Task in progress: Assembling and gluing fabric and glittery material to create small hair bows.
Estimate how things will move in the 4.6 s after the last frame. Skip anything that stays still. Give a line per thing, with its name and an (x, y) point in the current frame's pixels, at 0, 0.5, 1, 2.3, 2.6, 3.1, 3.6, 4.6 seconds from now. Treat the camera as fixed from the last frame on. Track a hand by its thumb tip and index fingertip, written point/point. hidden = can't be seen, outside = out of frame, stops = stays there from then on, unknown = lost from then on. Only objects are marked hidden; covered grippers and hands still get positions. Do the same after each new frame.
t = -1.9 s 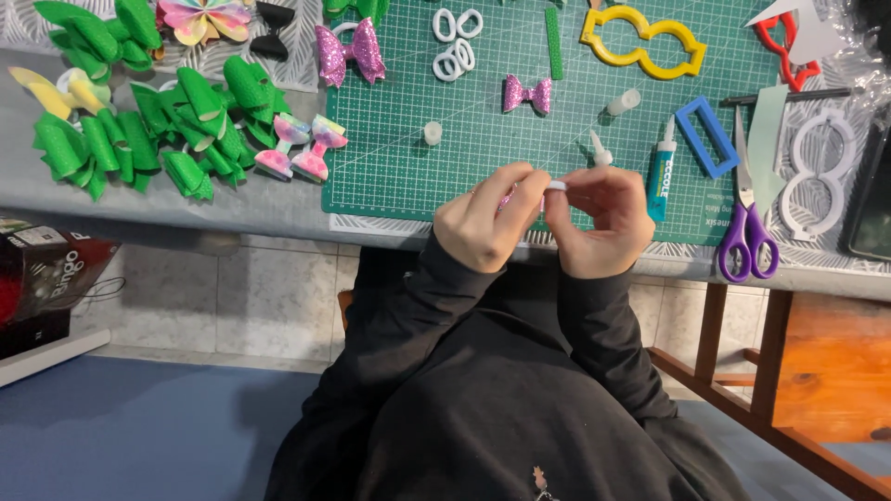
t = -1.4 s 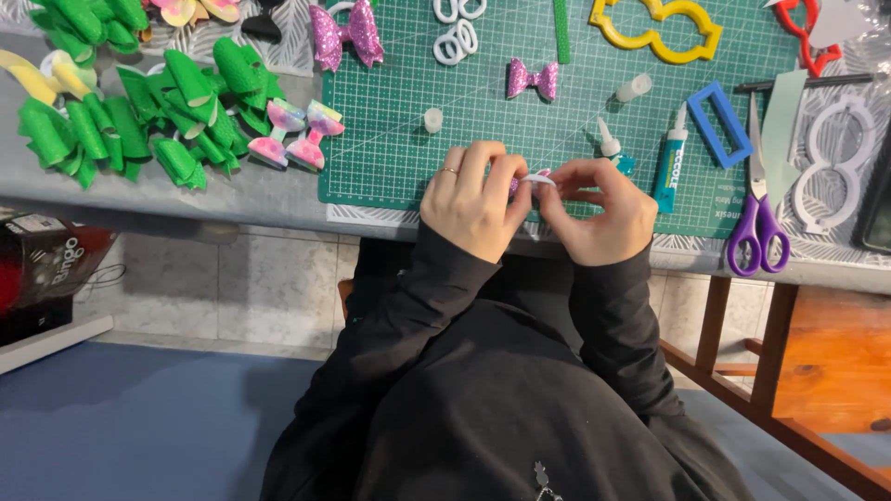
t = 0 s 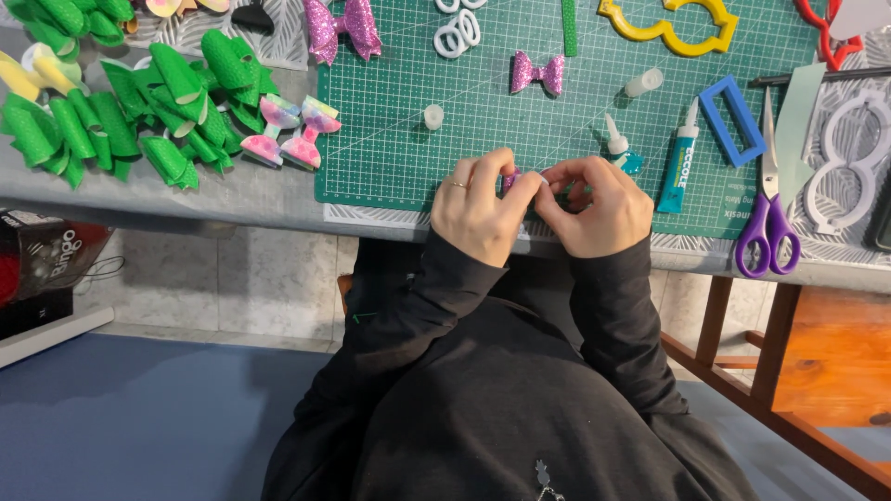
left hand: (519, 186)/(529, 180) (518, 190)/(528, 177) (510, 221)/(527, 184) (511, 231)/(524, 178) (511, 235)/(527, 181) (513, 236)/(530, 181) (519, 240)/(533, 178) (511, 258)/(529, 182)
right hand: (539, 184)/(556, 176) (539, 186)/(556, 177) (548, 196)/(559, 178) (559, 220)/(548, 184) (557, 220)/(546, 185) (556, 221)/(549, 186) (533, 241)/(547, 185) (538, 247)/(549, 182)

